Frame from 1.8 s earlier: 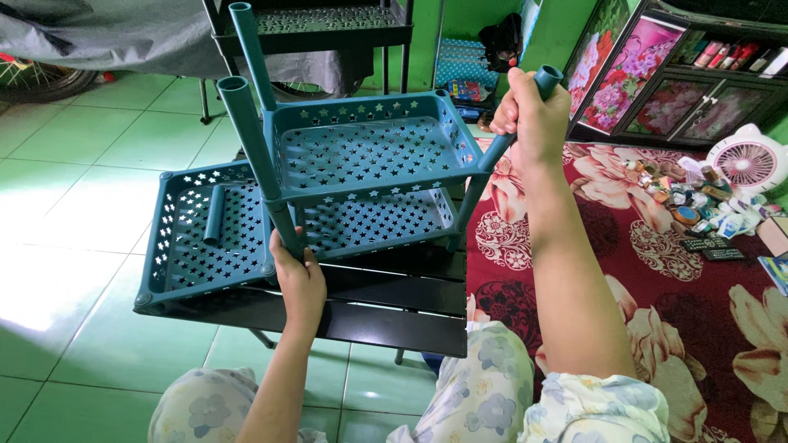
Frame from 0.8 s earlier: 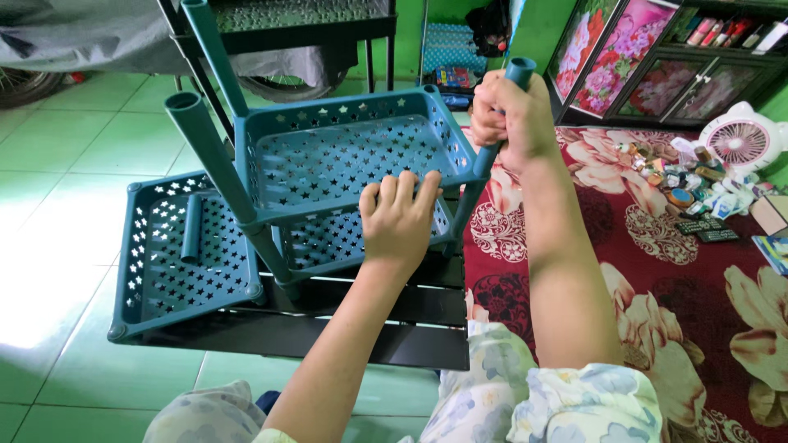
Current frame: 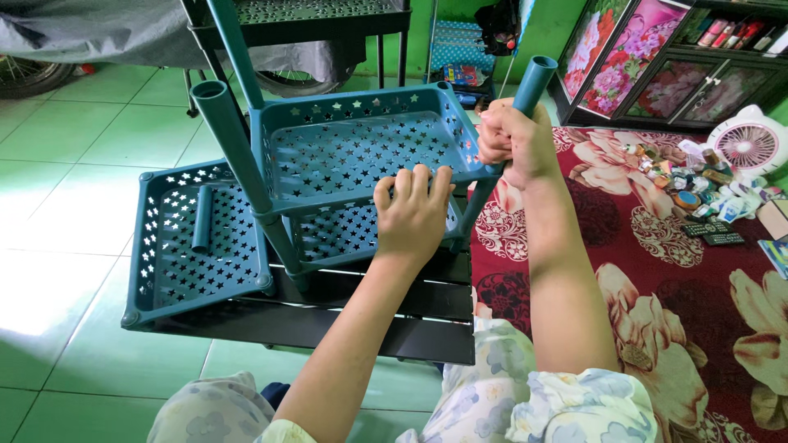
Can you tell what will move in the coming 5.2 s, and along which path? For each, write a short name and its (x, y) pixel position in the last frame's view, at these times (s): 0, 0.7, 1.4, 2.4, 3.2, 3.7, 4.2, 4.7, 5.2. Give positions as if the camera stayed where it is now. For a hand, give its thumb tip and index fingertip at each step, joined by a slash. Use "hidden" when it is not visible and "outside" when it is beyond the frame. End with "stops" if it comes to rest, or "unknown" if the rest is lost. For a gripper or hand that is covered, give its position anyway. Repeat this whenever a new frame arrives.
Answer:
teal plastic tube: (202, 218) (202, 218) (202, 218) (202, 218) (202, 218) (202, 218) (202, 218) (204, 210) (159, 242)
teal plastic tube: (520, 111) (521, 110) (512, 118) (517, 118) (515, 122) (518, 104) (504, 151) stops
teal two-tier plastic rack: (363, 182) (362, 183) (366, 181) (362, 174) (366, 176) (363, 173) (384, 177) stops
left hand: (447, 180)/(440, 174) (448, 182)/(441, 176) (439, 192)/(446, 176) (436, 199)/(449, 178) (435, 198)/(448, 177) (433, 193)/(444, 171) (310, 300)/(317, 293) (218, 224)/(187, 217) (160, 263)/(176, 264)
right hand: (490, 111)/(514, 134) (494, 104)/(504, 130) (488, 107)/(501, 110) (487, 107)/(495, 125) (496, 91)/(504, 115) (497, 83)/(497, 103) (543, 175)/(591, 152) (378, 302)/(384, 298) (378, 307)/(386, 303)

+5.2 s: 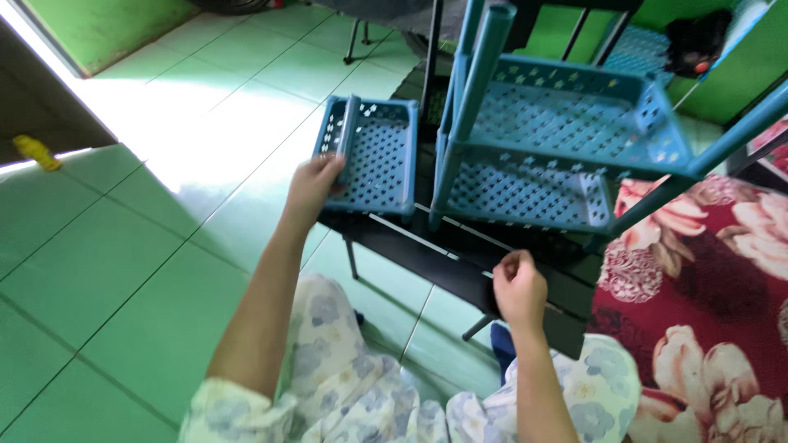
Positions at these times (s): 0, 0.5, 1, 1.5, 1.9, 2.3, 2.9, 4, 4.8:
teal plastic tube: (345, 143) (368, 275) (387, 281) (372, 294) (371, 296) (372, 295) (356, 306) (281, 309) (280, 315)
left hand: (340, 160)/(347, 166) (356, 303)/(375, 293) (381, 319)/(387, 299) (358, 309)/(357, 288) (352, 306)/(352, 287) (357, 311)/(356, 288) (368, 307)/(359, 288) (295, 303)/(280, 295) (304, 310)/(291, 289)
right hand: (498, 263)/(506, 262) (398, 289)/(401, 255) (379, 295)/(386, 259) (385, 299)/(397, 271) (396, 295)/(406, 289) (396, 292)/(402, 272) (371, 296)/(378, 288) (302, 301)/(301, 294) (292, 305)/(292, 297)

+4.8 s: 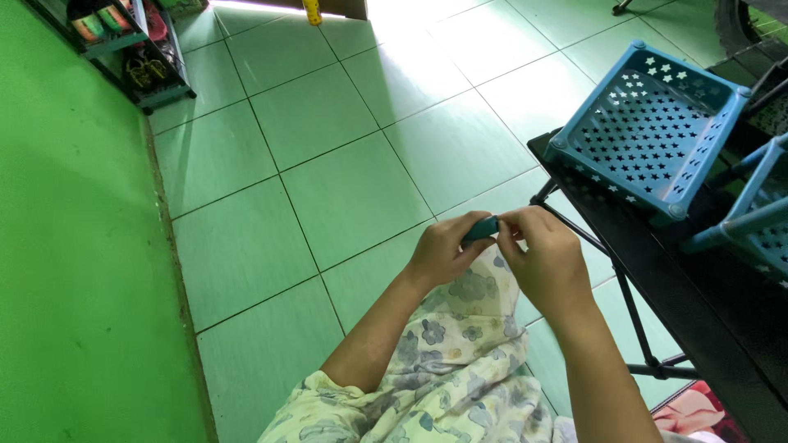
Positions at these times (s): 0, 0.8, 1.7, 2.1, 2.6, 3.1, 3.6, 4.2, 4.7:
teal plastic tube: (479, 230) (569, 237) (708, 318) (671, 294) (641, 280) (552, 242) (613, 287) outside outside
left hand: (494, 238)/(492, 213) (568, 240)/(568, 217) (672, 321)/(683, 300) (669, 304)/(682, 289) (638, 289)/(638, 269) (550, 246)/(549, 227) (598, 302)/(614, 291) (663, 273)/(664, 205) (719, 207)/(725, 165)
right hand: (500, 228)/(505, 220) (592, 223)/(597, 227) (716, 319)/(726, 321) (717, 307)/(714, 310) (710, 308)/(705, 302) (650, 230)/(654, 228) (623, 303)/(595, 296) outside outside

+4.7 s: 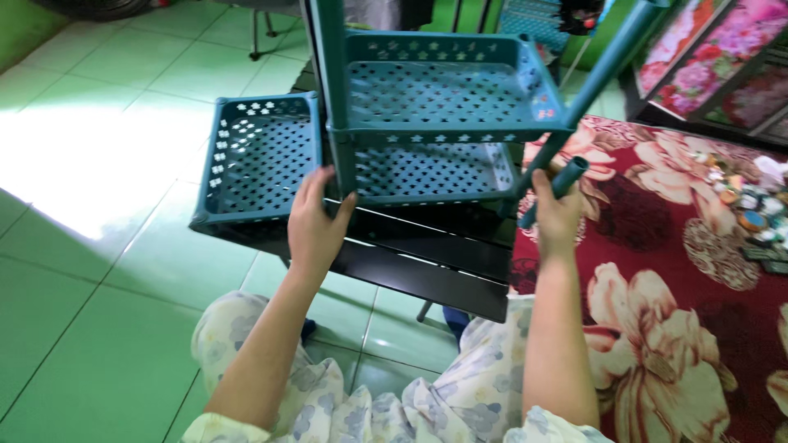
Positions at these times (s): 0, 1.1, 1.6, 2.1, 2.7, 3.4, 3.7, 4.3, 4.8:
teal plastic tube: (553, 193) (270, 182) stops
teal plastic tube: (332, 62) (351, 59) (362, 53) (365, 59) (361, 69) (367, 78) (357, 63) (358, 50) (358, 44)
left hand: (352, 196)/(330, 169) (362, 81)/(357, 82) (374, 65)/(373, 74) (373, 79)/(373, 68) (373, 68)/(365, 99) (378, 96)/(362, 105) (371, 61)/(354, 71) (377, 41)/(369, 70) (372, 35)/(371, 65)
right hand: (539, 173)/(539, 163) (266, 189)/(272, 186) (329, 173)/(347, 160) (334, 165)/(343, 176) (328, 169)/(339, 173) (338, 163)/(342, 179) (327, 157)/(338, 167) (330, 156)/(338, 177) (331, 159)/(343, 167)

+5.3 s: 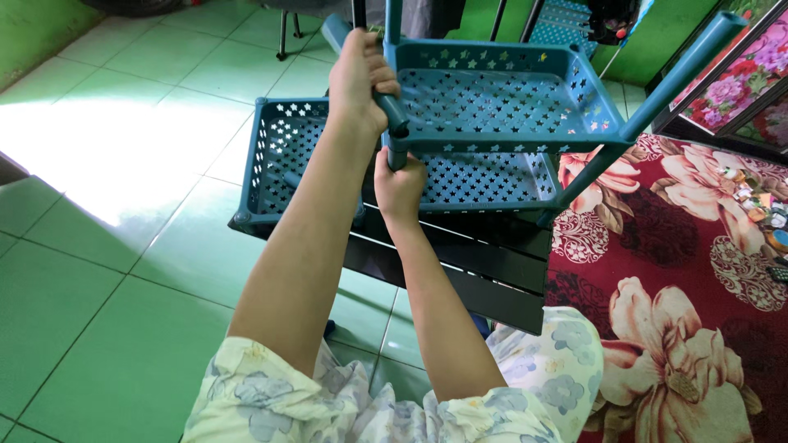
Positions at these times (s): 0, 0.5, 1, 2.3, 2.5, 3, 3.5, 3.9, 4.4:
teal plastic tube: (294, 181) (294, 181) hidden (296, 162) hidden hidden hidden hidden hidden
teal plastic tube: (366, 76) (260, 169) (318, 198) (291, 139) (374, 72) (419, 68) (418, 67) (417, 51) (403, 53)
left hand: (371, 29)/(359, 56) (216, 145)/(239, 157) (276, 179)/(292, 189) (305, 163)/(282, 159) (318, 122)/(308, 97) (382, 98)/(399, 74) (382, 109)/(397, 84) (401, 136)/(399, 82) (404, 134)/(396, 84)
right hand: (385, 147)/(385, 163) (383, 179)/(415, 168) (335, 224)/(350, 206) (288, 153)/(300, 112) (360, 89)/(400, 42) (413, 50)/(439, 22) (405, 64)/(433, 15) (403, 55)/(430, 10) (398, 63)/(407, 24)

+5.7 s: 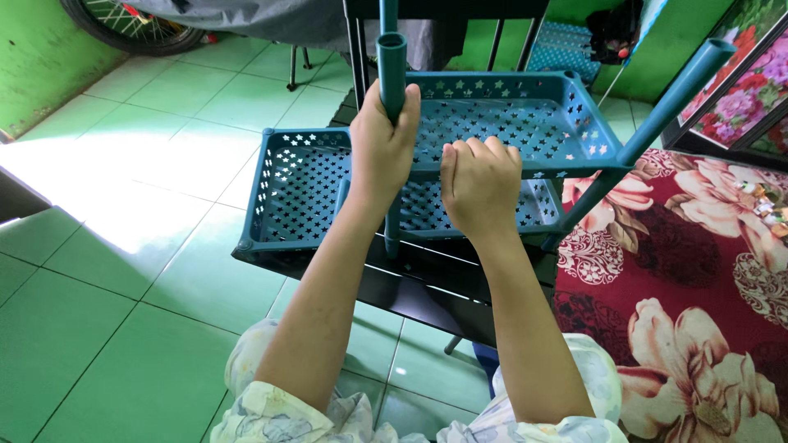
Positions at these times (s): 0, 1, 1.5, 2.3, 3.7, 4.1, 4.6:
teal plastic tube: (393, 96) (399, 88) (392, 90) (309, 130) (343, 186) (310, 92) (387, 94)
left hand: (414, 86)/(407, 109) (424, 64)/(415, 93) (411, 68)/(400, 94) (291, 87)/(300, 103) (350, 197)/(341, 200) (304, 58)/(308, 56) (398, 85)/(407, 79)

